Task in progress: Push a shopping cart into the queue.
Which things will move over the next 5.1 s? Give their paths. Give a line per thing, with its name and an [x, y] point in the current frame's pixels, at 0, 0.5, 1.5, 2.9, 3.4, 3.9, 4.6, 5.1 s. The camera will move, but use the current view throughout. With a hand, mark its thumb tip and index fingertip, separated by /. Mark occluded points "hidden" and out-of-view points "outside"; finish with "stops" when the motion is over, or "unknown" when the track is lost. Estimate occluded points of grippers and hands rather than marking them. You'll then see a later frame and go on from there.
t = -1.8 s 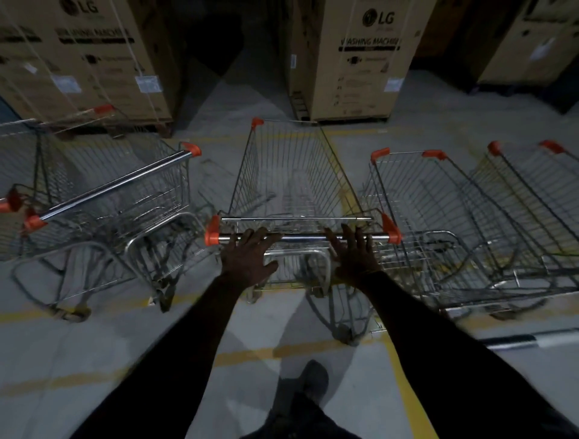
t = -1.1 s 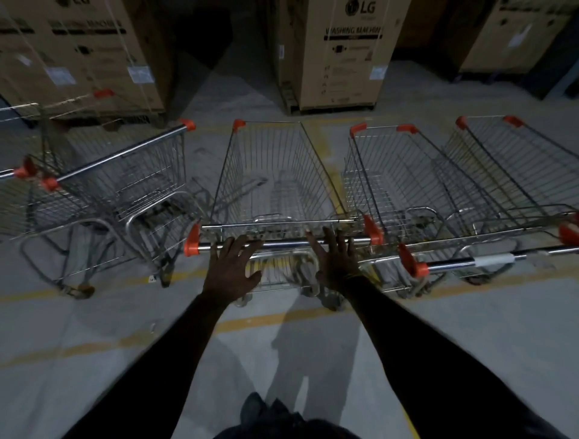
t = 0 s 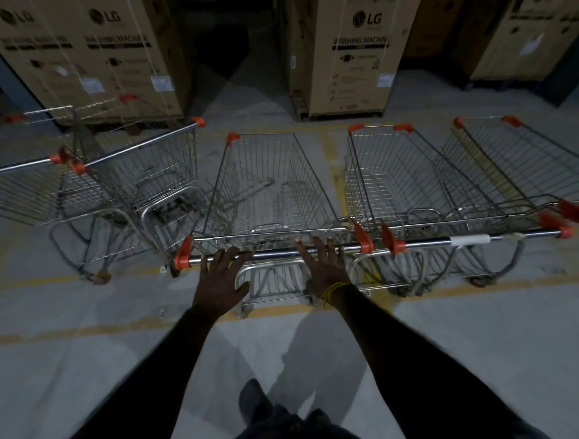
wire shopping cart with orange corners: [270, 212] [270, 211] [306, 209] stops
wire shopping cart with chrome handle: [140, 168] [140, 168] [140, 168] [140, 168] [137, 148] [126, 138] [125, 137] [127, 146]
left hand: [248, 286]/[249, 255] [249, 289]/[251, 255] [169, 263]/[175, 243] [127, 172]/[124, 170] [121, 171]/[112, 155] [90, 153]/[85, 140] [97, 157]/[92, 143] [89, 172]/[83, 155]
right hand: [307, 286]/[299, 238] [311, 282]/[300, 239] [186, 250]/[195, 240] [154, 170]/[164, 159] [148, 153]/[150, 137] [119, 142]/[122, 129] [126, 138]/[136, 132] [120, 167]/[126, 147]

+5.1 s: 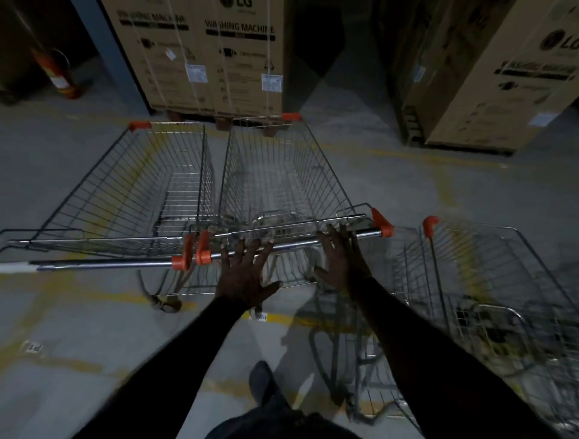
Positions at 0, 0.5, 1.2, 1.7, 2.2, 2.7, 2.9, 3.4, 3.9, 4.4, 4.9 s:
wire shopping cart with chrome handle: [279, 199] [292, 213] [305, 243] [297, 261] [303, 281] [303, 289] [302, 290] [307, 295] [308, 294] [310, 295] [348, 295]
left hand: [280, 284]/[266, 247] [275, 324]/[272, 281] [235, 411]/[242, 353] outside/[232, 424] outside outside outside outside outside outside outside
right hand: [315, 274]/[320, 237] [327, 324]/[329, 275] [300, 412]/[310, 349] outside/[308, 430] outside outside outside outside outside outside outside

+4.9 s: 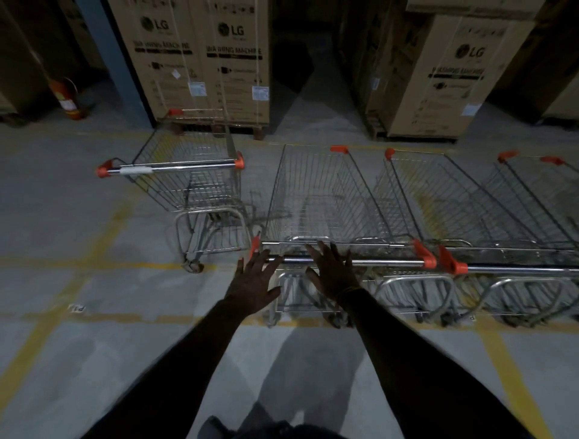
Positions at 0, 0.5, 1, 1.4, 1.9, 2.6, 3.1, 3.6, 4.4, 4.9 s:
wire shopping cart with white handle sticker: [192, 172] [192, 172] [192, 172] [192, 172] [194, 160] [202, 133] [213, 116] [214, 124] [206, 151] [196, 169]
left hand: [282, 288]/[279, 257] [204, 279]/[203, 246] [162, 239]/[154, 211] [160, 197]/[153, 173] [172, 188]/[165, 166] [183, 146]/[179, 127] [187, 123]/[189, 110] [186, 136]/[189, 123] [162, 177]/[171, 159] [139, 212]/[149, 185]
right hand: [304, 270]/[306, 245] [222, 258]/[230, 244] [191, 225]/[193, 202] [193, 185]/[199, 168] [206, 187]/[209, 160] [214, 152]/[217, 133] [215, 130]/[221, 110] [215, 142]/[218, 120] [201, 184]/[207, 154] [183, 212]/[189, 179]

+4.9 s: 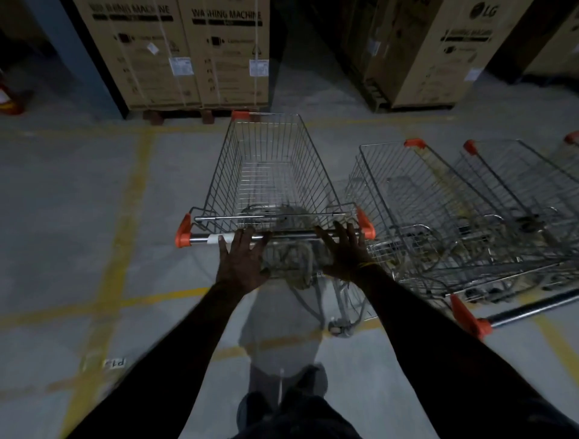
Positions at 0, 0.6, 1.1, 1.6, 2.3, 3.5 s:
wire shopping cart with white handle sticker: [271, 192] [276, 228] [280, 254] [288, 265] stops
left hand: [267, 280]/[265, 240] [285, 337]/[278, 291] [302, 390]/[294, 337] [318, 433]/[301, 358] [323, 429]/[312, 368] [324, 427]/[312, 372]
right hand: [321, 269]/[319, 225] [345, 325]/[341, 280] [368, 373]/[361, 321] [378, 396]/[371, 342] [390, 399]/[378, 344] [398, 420]/[385, 359]

